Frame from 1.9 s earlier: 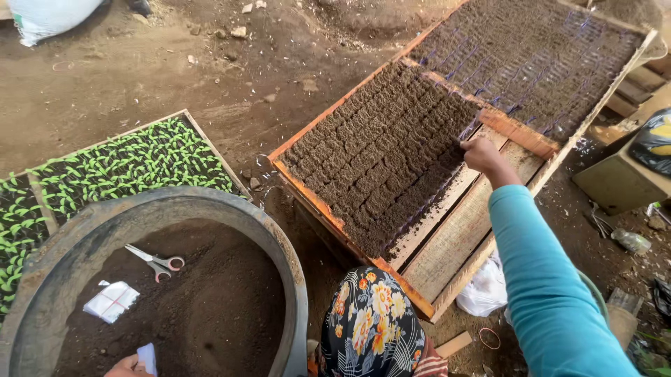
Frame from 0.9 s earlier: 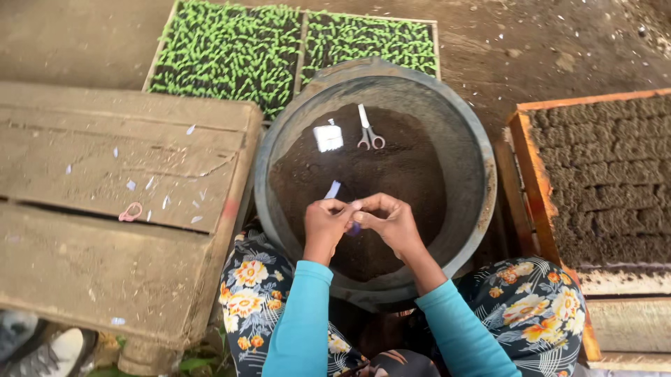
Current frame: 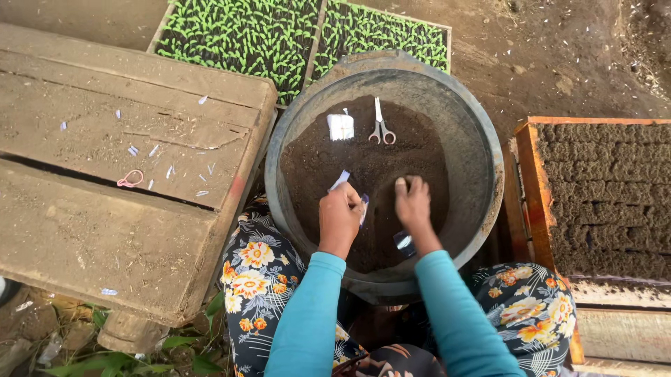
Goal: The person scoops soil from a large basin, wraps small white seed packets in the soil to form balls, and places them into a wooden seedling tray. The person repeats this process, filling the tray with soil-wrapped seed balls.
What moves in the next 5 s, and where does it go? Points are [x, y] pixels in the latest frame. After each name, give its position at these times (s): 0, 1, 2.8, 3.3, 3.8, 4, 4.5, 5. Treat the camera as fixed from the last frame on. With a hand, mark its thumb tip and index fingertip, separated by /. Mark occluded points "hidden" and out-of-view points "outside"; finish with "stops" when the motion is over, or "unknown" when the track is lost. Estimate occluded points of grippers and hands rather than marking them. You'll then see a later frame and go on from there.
small clear plastic seedling bag: [363, 208] hidden outside outside hidden hidden hidden hidden
small clear plastic seedling bag: [404, 243] [404, 243] [404, 243] [404, 243] [404, 243] [406, 249] [388, 229] [380, 207]
left hand: [357, 206]/[356, 203] [380, 215]/[375, 203] unknown
right hand: [401, 180]/[407, 180] [415, 155]/[408, 151] outside outside [434, 220]/[431, 215] [407, 246]/[415, 227] [391, 224]/[390, 200] [398, 197]/[401, 193]

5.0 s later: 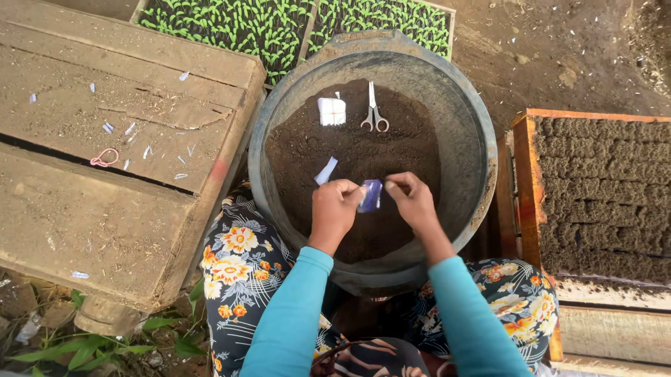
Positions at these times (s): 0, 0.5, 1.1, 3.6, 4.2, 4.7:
small clear plastic seedling bag: [370, 196] [358, 194] hidden outside hidden hidden
left hand: [363, 191]/[365, 190] [357, 205]/[356, 191] [368, 213]/[366, 201] [357, 186]/[350, 172] [317, 178]/[323, 172] [320, 176]/[318, 177]
right hand: [390, 186]/[393, 183] [401, 177]/[387, 175] [411, 159]/[397, 153] outside [392, 201]/[386, 192] [362, 191]/[370, 176]

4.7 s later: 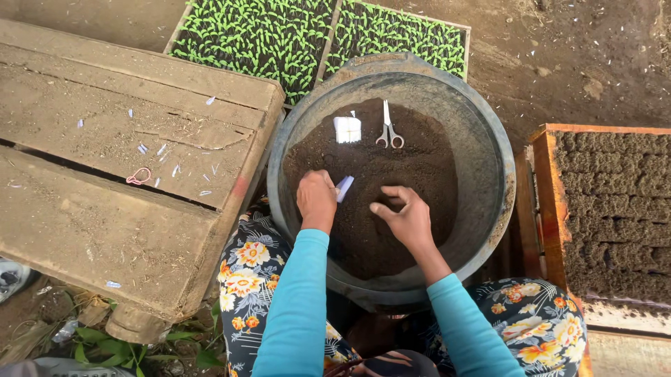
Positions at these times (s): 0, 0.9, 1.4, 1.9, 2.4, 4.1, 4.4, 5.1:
small clear plastic seedling bag: [342, 188] [366, 207] [367, 214] [371, 221] [375, 226] outside outside hidden
left hand: [335, 191]/[333, 192] [361, 211]/[364, 211] [364, 224]/[363, 213] [372, 232]/[369, 223] [370, 230]/[370, 217] unknown
right hand: [376, 206]/[384, 191] [385, 226]/[396, 227] [411, 191]/[396, 189] [414, 179]/[405, 171] [386, 233]/[378, 233] outside outside [418, 245]/[425, 228]

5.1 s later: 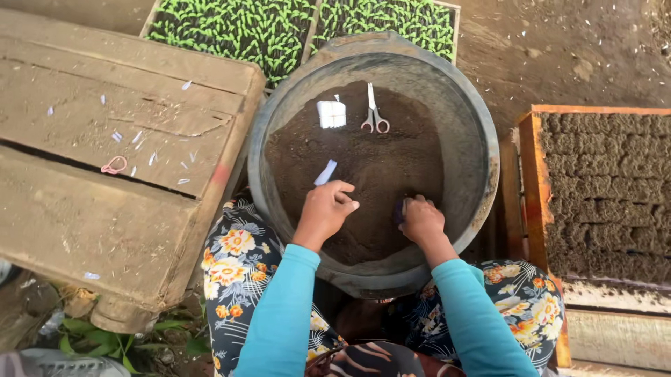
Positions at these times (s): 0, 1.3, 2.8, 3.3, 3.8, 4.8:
small clear plastic seedling bag: [402, 210] [358, 203] [365, 207] [376, 213] [365, 207] outside
left hand: [354, 208]/[353, 192] [352, 202]/[349, 196] [362, 214]/[362, 200] [381, 230]/[381, 212] [369, 219]/[375, 199] [383, 202]/[384, 183]
right hand: [406, 228]/[413, 210] [398, 183]/[404, 184] [378, 221]/[369, 213] [395, 217]/[389, 209] [385, 222]/[378, 213] outside

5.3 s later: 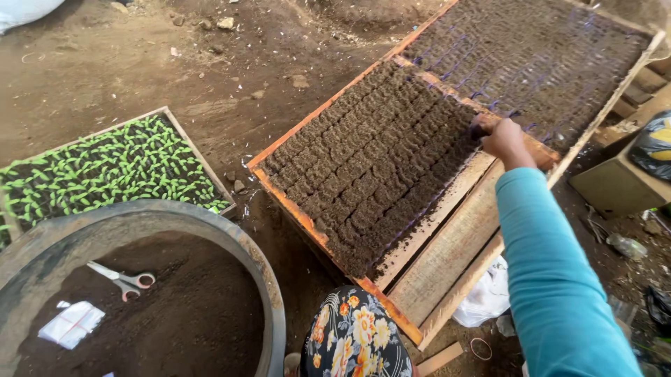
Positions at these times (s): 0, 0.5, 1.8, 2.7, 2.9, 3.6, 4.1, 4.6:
right hand: [483, 141]/[485, 130] [467, 142]/[467, 131] outside [129, 348]/[115, 361] [110, 360]/[106, 363] outside outside outside

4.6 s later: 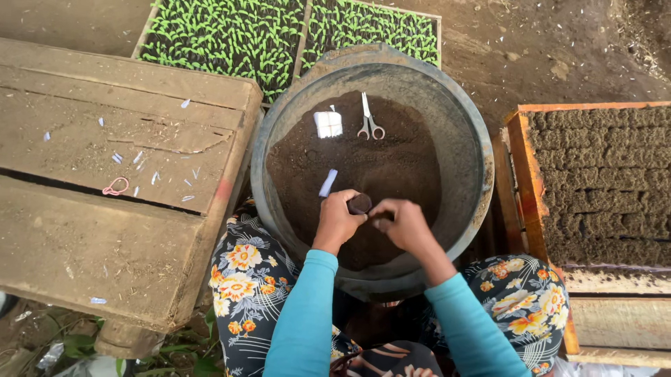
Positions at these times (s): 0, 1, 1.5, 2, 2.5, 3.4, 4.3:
small clear plastic seedling bag: [359, 204] outside outside hidden hidden hidden hidden
small clear plastic seedling bag: hidden hidden hidden [321, 179] [327, 183] [343, 192] hidden
right hand: [377, 224]/[372, 216] outside outside outside [361, 206]/[360, 195] [382, 184]/[389, 187] [393, 155]/[381, 153]

